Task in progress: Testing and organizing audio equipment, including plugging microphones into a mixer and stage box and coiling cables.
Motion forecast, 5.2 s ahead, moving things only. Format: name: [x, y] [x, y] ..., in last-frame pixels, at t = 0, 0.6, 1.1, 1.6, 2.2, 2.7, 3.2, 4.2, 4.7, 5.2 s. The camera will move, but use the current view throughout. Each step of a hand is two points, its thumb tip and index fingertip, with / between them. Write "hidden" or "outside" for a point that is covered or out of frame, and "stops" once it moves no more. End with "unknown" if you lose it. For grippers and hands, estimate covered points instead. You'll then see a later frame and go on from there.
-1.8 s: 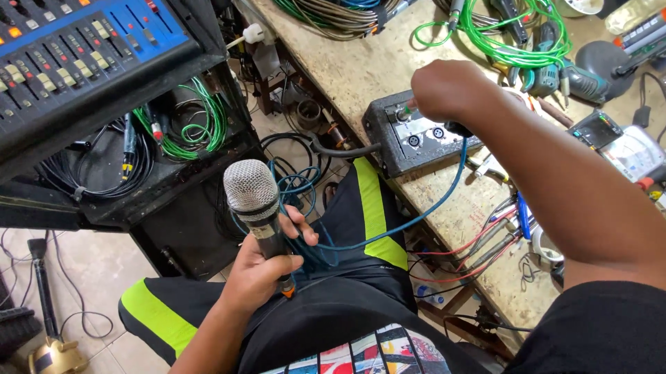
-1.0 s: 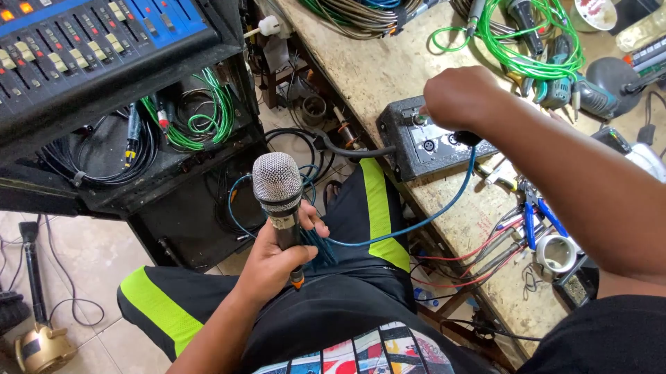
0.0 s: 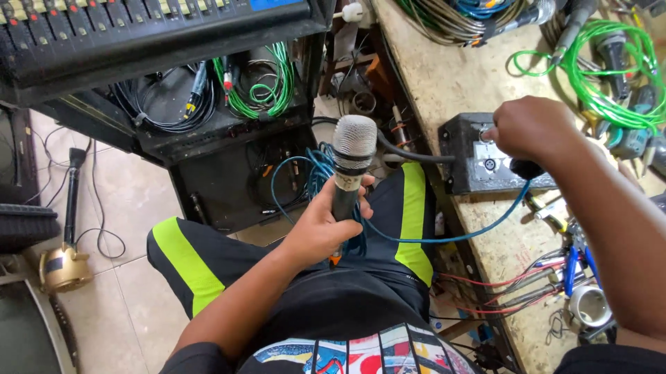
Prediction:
dark green microphone with silver mesh head: [348, 179] [365, 173] [375, 173] [379, 161] [402, 159] [439, 193] [409, 301] [500, 129] [500, 125] [415, 136]
coiled blue XLR cable: [321, 187] [323, 197] [336, 191] [329, 171] [346, 164] [348, 157] [351, 174] [363, 209] [376, 194] [357, 199]
left hand: [359, 224]/[367, 185] [373, 212]/[353, 169] [364, 210]/[373, 202] [380, 205]/[374, 187] [403, 213]/[379, 193] [437, 233]/[404, 204] [422, 251]/[412, 227] [385, 198]/[382, 194] [400, 219]/[401, 219] [361, 179]/[378, 174]
right hand: [480, 137]/[511, 148] [386, 161]/[390, 113] [422, 153]/[420, 110] [512, 144]/[523, 123] [535, 131]/[544, 120] [449, 219]/[475, 160] [434, 309]/[416, 286] [500, 154]/[491, 137] [501, 146]/[480, 131] [429, 146]/[398, 158]

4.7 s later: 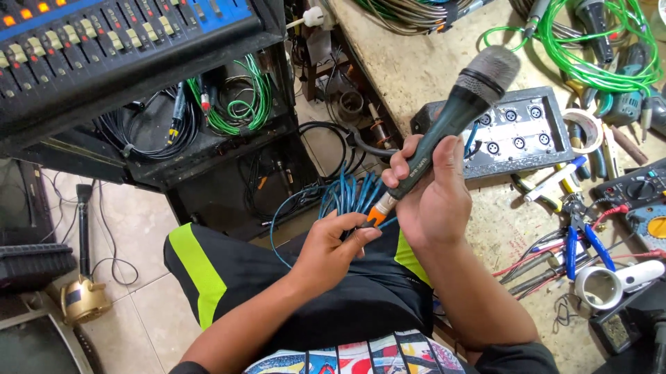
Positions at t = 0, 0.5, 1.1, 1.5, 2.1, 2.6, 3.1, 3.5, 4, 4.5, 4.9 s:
dark green microphone with silver mesh head: [454, 119] [369, 141] [255, 178] [183, 160] [228, 170] [232, 169] [243, 167] [245, 170] [249, 164] [262, 157] [275, 161]
coiled blue XLR cable: [347, 203] [327, 211] [278, 168] [257, 179] [291, 209] [293, 215] [295, 206] [290, 188] [296, 193] [307, 208] [322, 216]
left hand: [373, 226]/[376, 225] [327, 191]/[347, 182] [270, 152]/[276, 181] [190, 130]/[204, 159] [229, 136]/[240, 162] [239, 140]/[248, 165] [259, 146]/[261, 168] [257, 146]/[259, 167] [266, 144]/[264, 166] [233, 137]/[269, 153] [253, 138]/[286, 158]
right hand: [457, 141]/[436, 127] [384, 150]/[357, 165] [327, 230]/[322, 219] [343, 232]/[336, 208] [319, 222]/[315, 206] [316, 228]/[320, 204] [318, 231]/[321, 209] [324, 231]/[329, 209] [324, 228]/[332, 206] [352, 238]/[353, 224] [339, 225]/[342, 213]

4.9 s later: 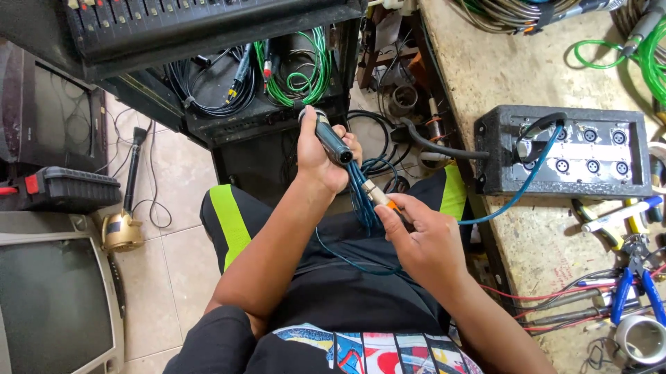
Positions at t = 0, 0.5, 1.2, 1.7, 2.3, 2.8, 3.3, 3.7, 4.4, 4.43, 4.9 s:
dark green microphone with silver mesh head: [326, 136] [324, 137] [330, 136] [336, 133] [331, 140] [336, 143] [343, 147] [343, 151] [337, 154] [337, 153] [350, 154]
left hand: [310, 109]/[337, 135] [302, 109]/[333, 135] [319, 109]/[345, 136] [337, 108]/[353, 137] [329, 117]/[348, 141] [337, 117]/[353, 146] [342, 117]/[361, 149] [335, 123]/[356, 150] [327, 126]/[349, 152] [327, 126]/[349, 152] [355, 124]/[367, 161]
right hand: [382, 208]/[385, 197] [389, 198]/[386, 192] [399, 202]/[402, 189] [400, 208]/[403, 195] [395, 210]/[401, 193] [392, 217]/[397, 201] [385, 229]/[388, 208] [370, 224]/[373, 189] [369, 210]/[369, 185] [372, 208]/[371, 187] [429, 188]/[425, 167]

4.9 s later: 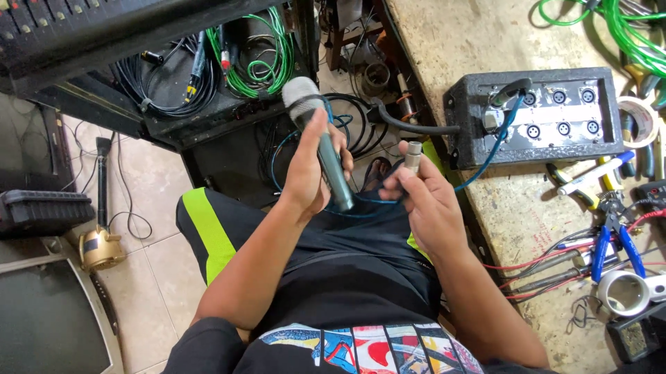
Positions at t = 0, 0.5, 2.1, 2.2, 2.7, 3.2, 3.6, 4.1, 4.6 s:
dark green microphone with silver mesh head: [323, 143] [345, 164] hidden hidden [613, 43] stops
coiled blue XLR cable: [338, 177] [372, 187] [287, 182] [288, 181] [300, 183] [296, 180] [289, 198] [347, 191] [331, 191]
slim black microphone: hidden hidden [211, 191] [211, 191] [211, 191] [211, 191] [211, 191] [206, 191] [217, 177]
left hand: [318, 112]/[336, 150] [362, 158]/[357, 190] [332, 180]/[320, 175] [337, 172]/[328, 168] [327, 181]/[314, 178] [310, 176]/[301, 174] [295, 174]/[332, 160] [225, 191]/[219, 191] [224, 181]/[216, 182]
right hand: [403, 172]/[397, 150] [370, 134]/[374, 114] unknown

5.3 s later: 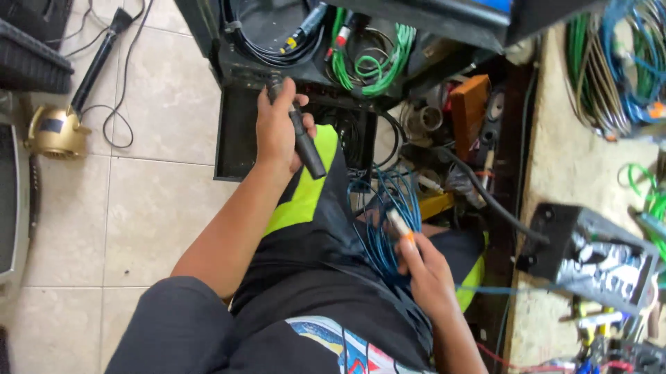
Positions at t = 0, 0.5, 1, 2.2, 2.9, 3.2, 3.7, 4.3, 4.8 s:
coiled blue XLR cable: [387, 226] [385, 236] [402, 248] [389, 238] [451, 254] [441, 244] stops
slim black microphone: [297, 129] [354, 150] [404, 158] [526, 236] outside outside hidden hidden hidden
left hand: [291, 84]/[276, 75] [332, 105]/[335, 104] [388, 99]/[406, 113] [511, 274]/[522, 256] outside outside outside outside outside
right hand: [406, 241]/[397, 255] [415, 228]/[394, 252] [442, 234]/[430, 264] [443, 257]/[421, 269] [454, 277]/[456, 255] [444, 275]/[460, 242] stops

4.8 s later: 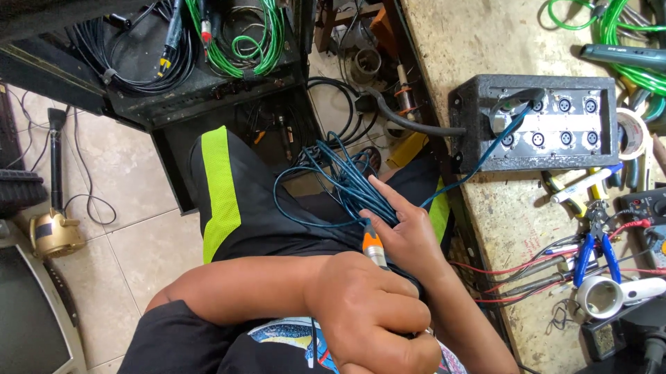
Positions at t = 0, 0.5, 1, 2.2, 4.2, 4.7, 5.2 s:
coiled blue XLR cable: [347, 187] [351, 185] [334, 156] [329, 58] [633, 36] hidden hidden
slim black microphone: hidden [379, 355] [308, 185] [328, 4] hidden hidden hidden
left hand: outside/[430, 352] [396, 353]/[416, 335] [331, 199]/[326, 204] outside [563, 18]/outside [155, 196]/[136, 192] [107, 233]/[105, 232]
right hand: [364, 213]/[368, 177] [368, 209]/[375, 175] [342, 195]/[358, 159] [506, 101]/[524, 99] [665, 11]/outside [282, 152]/[287, 146] [257, 177]/[270, 169]

